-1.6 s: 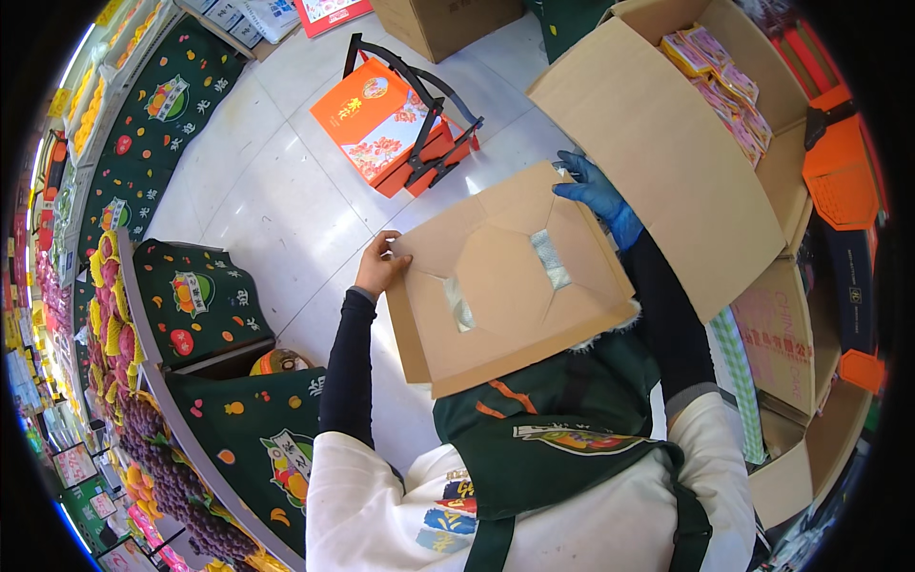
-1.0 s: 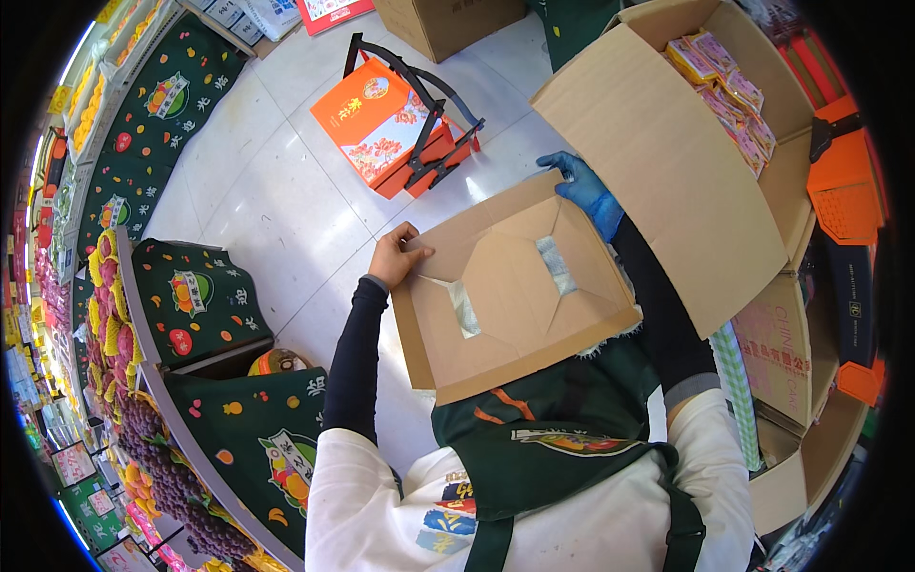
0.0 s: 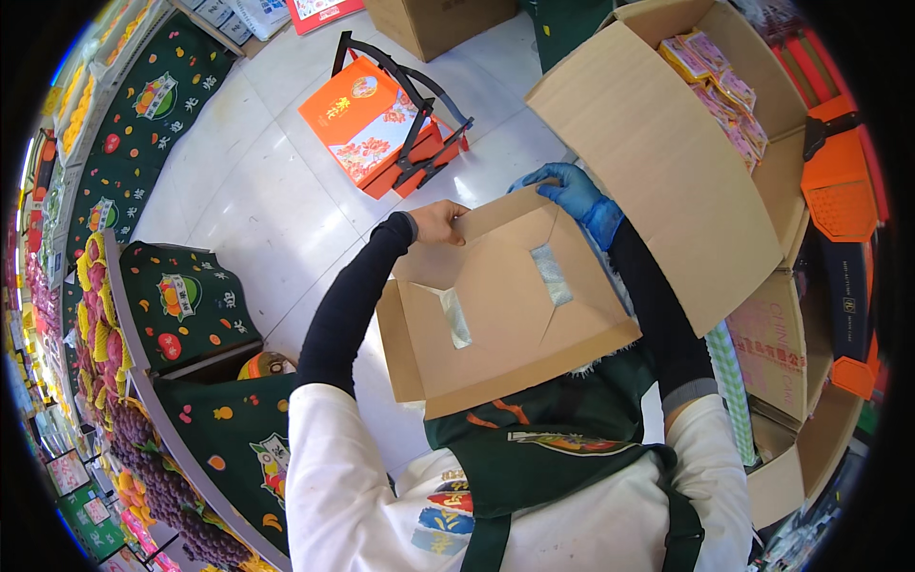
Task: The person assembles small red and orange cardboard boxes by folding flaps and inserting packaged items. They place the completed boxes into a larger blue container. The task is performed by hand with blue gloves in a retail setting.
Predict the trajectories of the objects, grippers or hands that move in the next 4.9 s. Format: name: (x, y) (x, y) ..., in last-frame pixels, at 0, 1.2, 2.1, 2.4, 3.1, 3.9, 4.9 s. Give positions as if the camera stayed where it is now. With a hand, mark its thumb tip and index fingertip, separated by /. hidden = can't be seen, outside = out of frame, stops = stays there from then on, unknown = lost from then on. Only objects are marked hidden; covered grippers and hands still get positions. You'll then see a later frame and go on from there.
cardboard insert with white furry lining: (508, 300) (498, 309) (500, 305) (483, 319) hidden hidden (852, 238)
left hand: (463, 245)/(475, 228) (410, 265)/(412, 242) (368, 261)/(392, 265) (352, 310)/(377, 298) (209, 7)/outside unknown
right hand: (538, 189)/(529, 185) (575, 219)/(568, 206) (598, 268)/(573, 248) (571, 263)/(549, 249) unknown

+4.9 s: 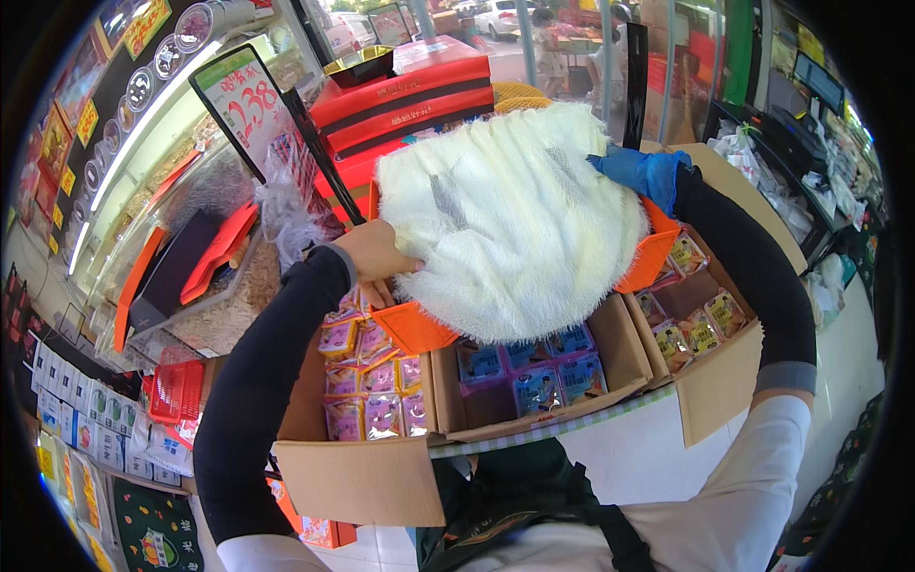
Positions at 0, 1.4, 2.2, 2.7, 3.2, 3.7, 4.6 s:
cardboard insert with white furry lining: (510, 222) (510, 232) (515, 246) (515, 250) (513, 247) (515, 230) (499, 225)
left hand: (417, 267)/(390, 269) (462, 159)/(421, 163) (440, 190)/(422, 182) (457, 214)/(432, 206) (437, 227)/(429, 217) (461, 229)/(452, 183) (177, 317)/(136, 286)
right hand: (579, 157)/(592, 157) (528, 139)/(538, 141) (550, 158)/(547, 148) (560, 165)/(549, 153) (567, 200)/(553, 181) (568, 208)/(547, 171) (619, 293)/(578, 248)

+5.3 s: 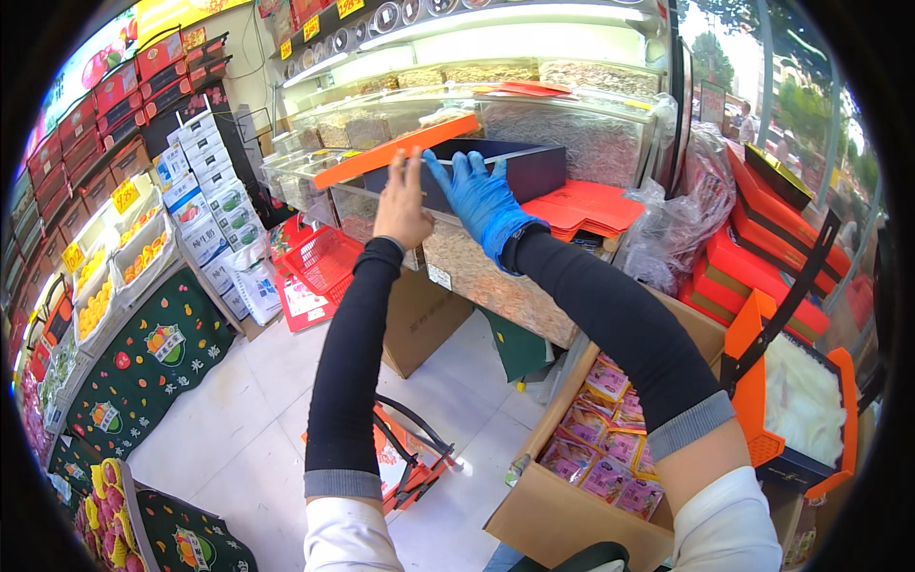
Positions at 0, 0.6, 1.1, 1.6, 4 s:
navy blue mooncake tray: (493, 169) (533, 164) (660, 29) hidden hidden
flat orange box lid: (396, 152) (386, 176) (395, 174) stops
left hand: (417, 210)/(405, 150) (408, 189)/(402, 147) (361, 139)/(376, 126) unknown
right hand: (452, 195)/(424, 157) (632, 167)/(572, 96) unknown

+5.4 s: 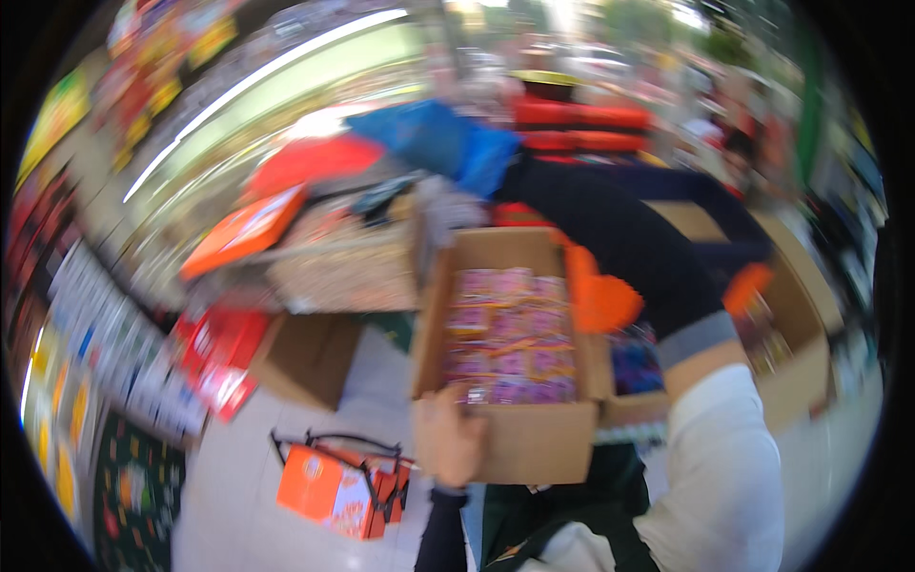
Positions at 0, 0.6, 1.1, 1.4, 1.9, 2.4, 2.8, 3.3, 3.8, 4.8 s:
stack of flat red box blanks: (315, 162) (572, 369) (591, 361) (567, 367) (419, 295) (483, 289) (532, 321) stops
small red folding box: hidden hidden (620, 371) (613, 383) (740, 377) (725, 426) (676, 402) (676, 436) (685, 432) (656, 471)
left hand: (479, 415)/(462, 390) (498, 378)/(522, 350) (556, 383)/(560, 362) (550, 402)/(543, 380) (401, 309)/(393, 285) (471, 283)/(471, 277) (567, 321)/(559, 285) (688, 496)/(697, 421) (671, 447)/(636, 401) (638, 484)/(635, 436)
right hand: (380, 155)/(343, 133) (659, 385)/(653, 357) (696, 334)/(686, 324) (674, 352)/(672, 336) (743, 383)/(740, 363) (741, 404)/(732, 386) (716, 402)/(714, 384) (691, 424)/(679, 398) (693, 452)/(690, 434) (671, 465)/(663, 449)

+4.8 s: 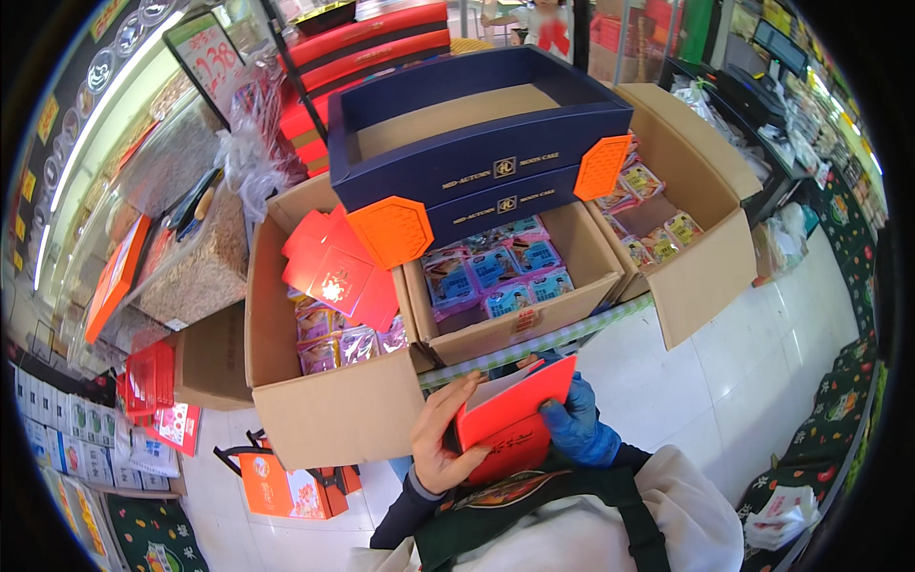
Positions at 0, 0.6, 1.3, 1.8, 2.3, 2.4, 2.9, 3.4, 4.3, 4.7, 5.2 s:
small red folding box: (515, 419) (517, 441) (509, 448) (521, 481) (533, 478) (536, 477) (509, 410) (511, 420) (398, 385) (440, 366) (487, 380)
wrapped mooncake packet: hidden hidden hidden hidden hidden hidden hidden hidden (625, 177) (686, 152) (563, 443)
left hand: (491, 439)/(469, 384) (482, 447)/(490, 437) (486, 450)/(467, 410) (466, 533)/(535, 413) (531, 529)/(539, 410) (530, 517)/(537, 411) (425, 351)/(501, 334) (395, 385)/(470, 354) (306, 285)/(339, 270) (371, 361)/(419, 325) (389, 399)/(451, 356)
right hand: (537, 407)/(527, 387) (548, 428)/(539, 413) (533, 428)/(518, 394) (553, 466)/(531, 444) (556, 457)/(545, 441) (551, 451)/(536, 429) (538, 364)/(522, 331) (520, 345)/(505, 342) (630, 198)/(636, 177) (691, 202)/(689, 128) (589, 439)/(518, 404)

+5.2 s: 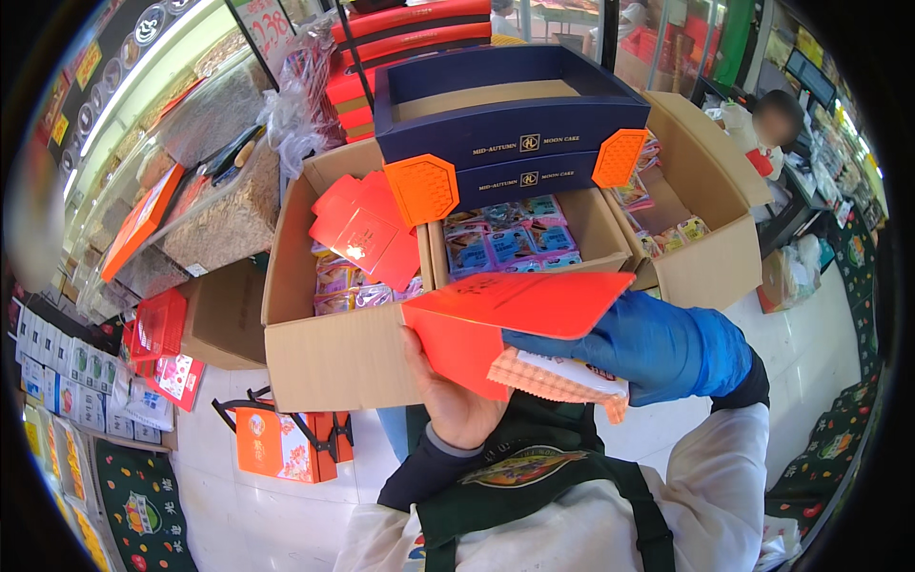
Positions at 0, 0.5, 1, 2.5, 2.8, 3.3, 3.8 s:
small red folding box: (493, 329) (510, 347) (507, 352) (526, 393) (523, 397) (520, 397) (518, 391)
wrapped mooncake packet: (560, 380) (579, 403) (525, 371) (529, 404) (532, 414) hidden hidden
left hand: (398, 337)/(461, 303) (427, 337)/(496, 309) (454, 349)/(522, 340) (513, 393)/(508, 375) (517, 406)/(503, 381) (514, 416)/(504, 382) (511, 413)/(518, 391)
right hand: (585, 389)/(521, 326) (613, 402)/(528, 371) (550, 384)/(517, 349) (536, 380)/(526, 370) (538, 407)/(528, 385) (536, 415)/(534, 382) (538, 408)/(531, 395)

